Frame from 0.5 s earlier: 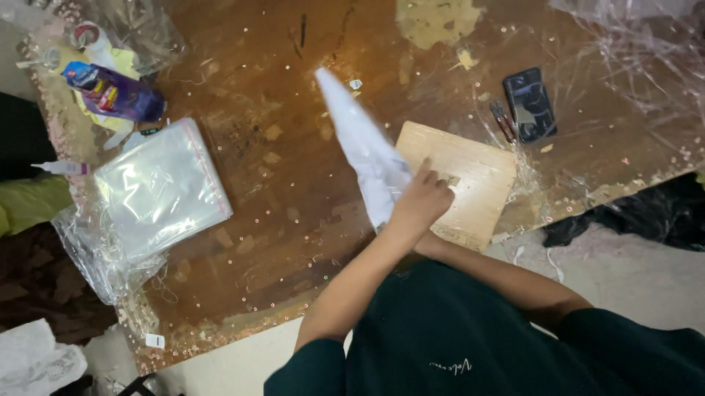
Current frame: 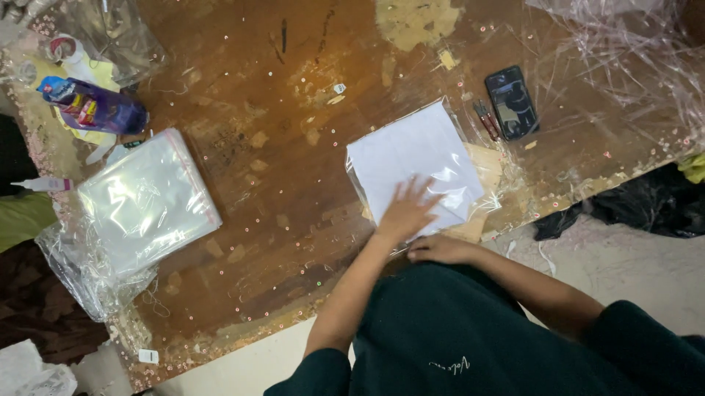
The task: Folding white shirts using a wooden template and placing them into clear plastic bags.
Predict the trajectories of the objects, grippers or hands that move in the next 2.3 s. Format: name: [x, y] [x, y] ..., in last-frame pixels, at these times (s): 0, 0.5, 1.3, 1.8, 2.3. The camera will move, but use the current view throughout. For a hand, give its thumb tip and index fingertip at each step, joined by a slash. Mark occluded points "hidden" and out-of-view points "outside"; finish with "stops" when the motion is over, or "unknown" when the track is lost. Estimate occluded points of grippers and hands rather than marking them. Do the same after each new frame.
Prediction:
folded white shirt in clear plastic bag: [415, 173] [389, 195] hidden hidden hidden
left hand: [439, 221]/[445, 200] [391, 243]/[390, 227] [348, 233]/[346, 218] [363, 234]/[359, 215] [368, 264]/[368, 239]
right hand: [407, 253]/[407, 255] [401, 165]/[412, 153] [355, 71]/[360, 47] [403, 256]/[392, 237] [397, 265]/[399, 242]

